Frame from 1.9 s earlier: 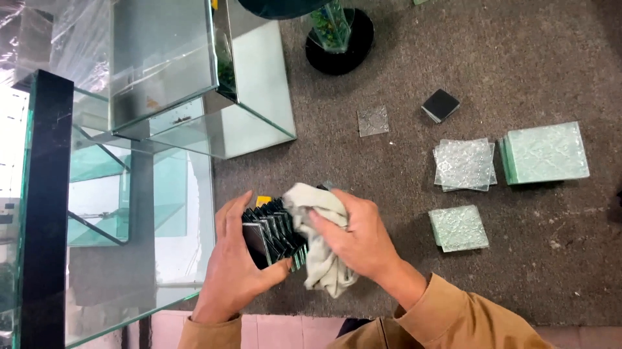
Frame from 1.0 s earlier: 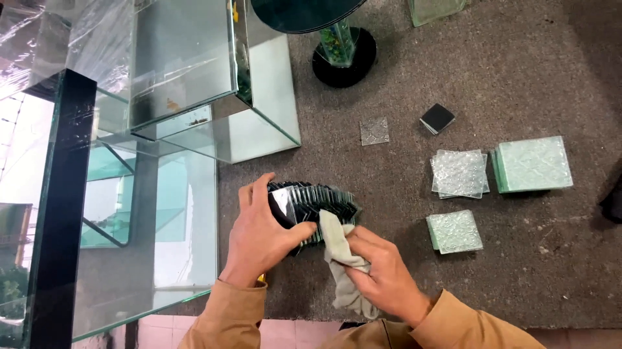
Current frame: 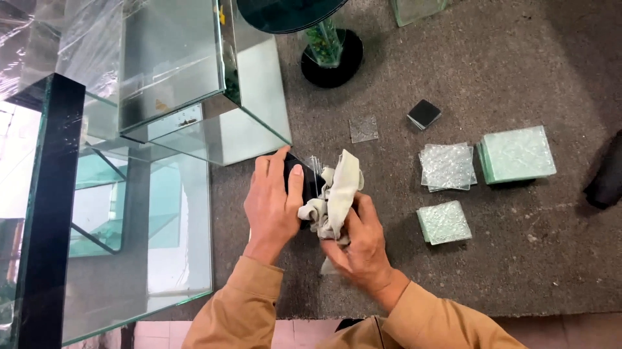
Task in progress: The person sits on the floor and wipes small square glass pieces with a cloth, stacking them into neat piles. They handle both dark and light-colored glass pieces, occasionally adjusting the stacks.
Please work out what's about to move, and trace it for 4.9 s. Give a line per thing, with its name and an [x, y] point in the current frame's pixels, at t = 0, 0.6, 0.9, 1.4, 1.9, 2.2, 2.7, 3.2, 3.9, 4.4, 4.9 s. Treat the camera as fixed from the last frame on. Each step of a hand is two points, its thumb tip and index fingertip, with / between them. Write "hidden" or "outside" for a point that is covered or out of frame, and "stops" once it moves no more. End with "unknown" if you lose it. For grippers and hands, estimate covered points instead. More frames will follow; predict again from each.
light gray cloth: [335, 199] [336, 206] [362, 222] [362, 239] [350, 255] [343, 210] [340, 231] [332, 238] [353, 283] [611, 259] outside
tall stack of dark and clear glass squares: [303, 189] [304, 191] [313, 195] [312, 194] [318, 194] [301, 186] [308, 189] [317, 196] [317, 199] [303, 195] [303, 195]
left hand: [296, 168]/[288, 148] [291, 170]/[285, 153] [292, 169]/[289, 152] [292, 170]/[285, 151] [317, 220]/[317, 164] [304, 200]/[294, 147] [312, 190]/[297, 147] [309, 167]/[312, 151] [310, 173]/[303, 133] [368, 257]/[366, 241] [393, 208]/[406, 214]
right hand: [323, 227]/[330, 213] [340, 233]/[334, 205] [368, 243]/[360, 230] [367, 266]/[376, 263] [364, 267]/[360, 242] [353, 214]/[352, 197] [347, 245]/[348, 238] [342, 261]/[335, 245] [368, 297]/[367, 291] outside [460, 215]/[452, 216]

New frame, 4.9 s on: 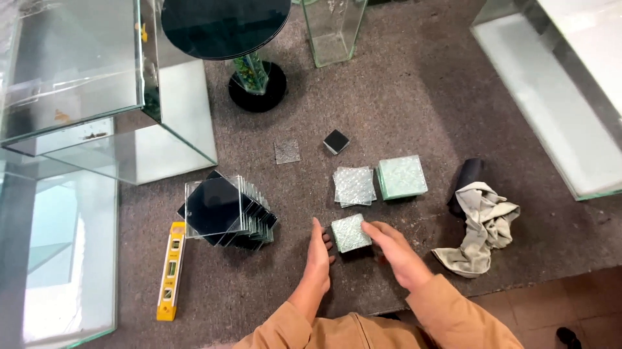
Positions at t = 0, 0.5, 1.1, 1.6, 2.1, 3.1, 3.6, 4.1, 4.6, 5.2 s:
tall stack of dark and clear glass squares: [227, 210] [227, 210] [227, 210] [227, 210] [227, 210] [229, 215] [237, 211] [244, 210] [241, 213] [236, 211]
small stack of pale textured glass squares: [351, 234] [351, 233] [375, 228] [412, 222] [399, 229] stops
left hand: [313, 221]/[325, 228] [321, 209]/[320, 236] [351, 205]/[348, 225] [386, 198]/[386, 223] [341, 251]/[328, 244] [178, 251]/[200, 235] [158, 230]/[195, 222] [171, 228]/[208, 221] [163, 236]/[207, 220] [201, 260]/[192, 225]
right hand: [364, 225]/[360, 227] [352, 226]/[349, 224] [370, 229]/[388, 217] [407, 221]/[406, 225] [413, 245]/[426, 205] [234, 203]/[235, 177] [228, 166]/[223, 167] [233, 174]/[228, 177] [226, 179]/[222, 183] [231, 170]/[228, 165]

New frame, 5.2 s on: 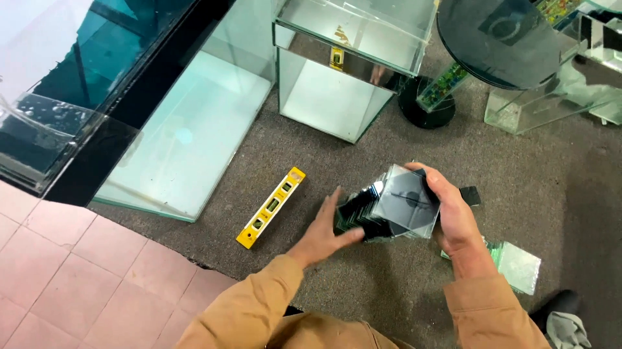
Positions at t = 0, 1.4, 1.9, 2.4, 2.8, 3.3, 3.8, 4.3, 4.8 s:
light gray cloth: [567, 332] [567, 332] [567, 332] [567, 332] [567, 332] [567, 332] [567, 332] [567, 332] outside
left hand: [364, 231]/[338, 187] [369, 241]/[373, 156] [364, 245]/[386, 168] [366, 243]/[373, 187] [361, 241]/[371, 189] [368, 243]/[369, 184] [367, 237]/[380, 172] [366, 237]/[379, 179] [353, 244]/[338, 184]
right hand: [434, 174]/[415, 164] [378, 241]/[403, 215] [377, 240]/[404, 214] [379, 242]/[417, 187] [412, 215]/[412, 190] [409, 223]/[413, 193] [394, 250]/[414, 203] [405, 245]/[430, 188] outside/[577, 339]

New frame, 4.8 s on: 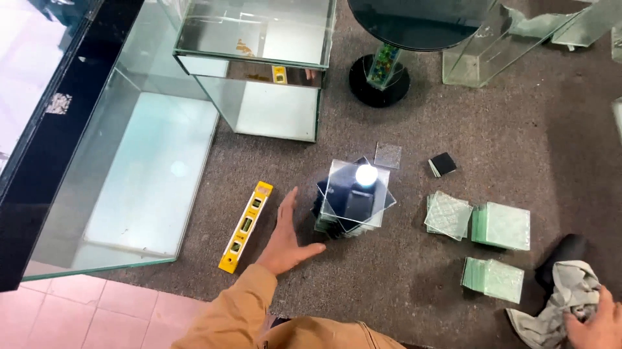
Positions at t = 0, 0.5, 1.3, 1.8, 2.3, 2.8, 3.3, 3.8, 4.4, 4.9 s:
light gray cloth: [564, 302] [569, 306] [345, 238] [340, 241] [354, 233] [351, 229] [363, 276] [354, 223] [353, 230] [358, 224]
left hand: [323, 243]/[296, 188] [285, 201]/[259, 184] [386, 192]/[384, 165] [391, 201]/[389, 173] [387, 210]/[396, 158] [352, 226]/[389, 163] [338, 227]/[368, 175] [342, 224]/[368, 169] [351, 231]/[390, 163] [351, 232]/[390, 164]
right hand: [561, 310]/[596, 278] [555, 311]/[566, 299] [338, 247]/[344, 244] [330, 265]/[333, 257] [335, 255]/[354, 240] [330, 252]/[338, 239] [363, 306]/[378, 289] [344, 254]/[349, 239] [345, 253]/[350, 240] [349, 253]/[353, 234]

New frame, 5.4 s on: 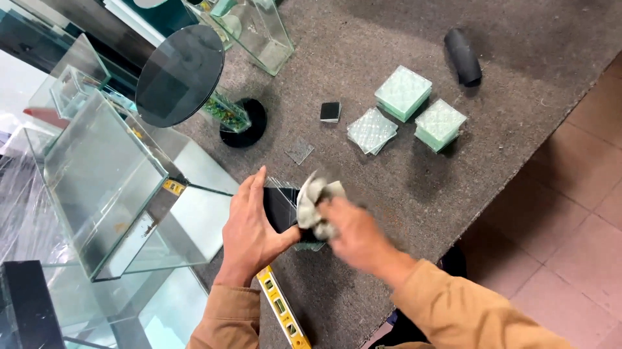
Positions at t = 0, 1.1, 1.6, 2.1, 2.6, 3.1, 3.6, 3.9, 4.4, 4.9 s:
light gray cloth: [317, 205] [355, 204] [364, 241] [376, 219] [264, 169] [347, 205] [289, 186] [263, 247] [414, 187] [284, 152]
tall stack of dark and clear glass squares: [290, 213] [291, 213] [291, 213] [291, 213] [291, 213] [287, 202] [288, 214] [308, 243] [298, 205] [284, 210]
yellow spirit level: [282, 307] [282, 307] [287, 299] [275, 290] [259, 299] stops
left hand: [298, 230]/[264, 167] [243, 244]/[237, 232] [305, 311]/[282, 310] [297, 301]/[279, 307] [297, 264]/[261, 248] [299, 246]/[241, 207] [303, 245]/[245, 197] [302, 235]/[261, 199] [311, 239]/[262, 197] [295, 240]/[250, 202]
right hand: [331, 225]/[323, 213] [360, 203]/[356, 197] [376, 241]/[373, 214] [381, 218]/[384, 203] [272, 184]/[271, 160] [370, 219]/[363, 209] [252, 186]/[247, 161] [220, 270]/[220, 234] [381, 205]/[377, 192] [262, 168]/[228, 134]

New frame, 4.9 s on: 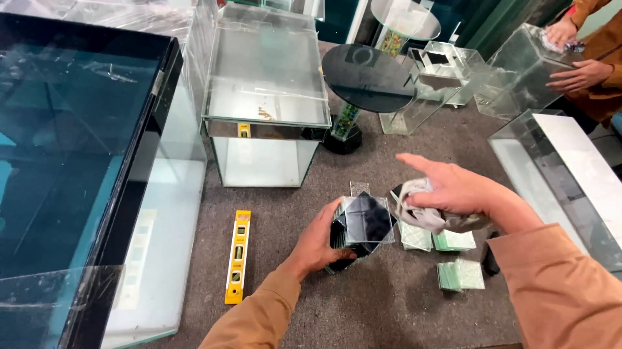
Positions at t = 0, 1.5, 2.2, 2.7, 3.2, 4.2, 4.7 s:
light gray cloth: [432, 208] [388, 205] [364, 271] [334, 301] [315, 221] [309, 247] [327, 223]
tall stack of dark and clear glass squares: [361, 229] [350, 238] [360, 236] [363, 231] [363, 231] [361, 235] [366, 239]
left hand: [362, 258]/[342, 198] [332, 280]/[310, 248] [323, 282]/[307, 250] [330, 301]/[330, 298] [308, 239]/[314, 231] [305, 252]/[310, 246] [321, 220]/[325, 232]
right hand: [413, 202]/[398, 157] [379, 203]/[374, 193] [371, 253]/[374, 254] [335, 323]/[331, 310] [383, 305]/[383, 282] [392, 225]/[385, 208] [363, 266]/[343, 262]

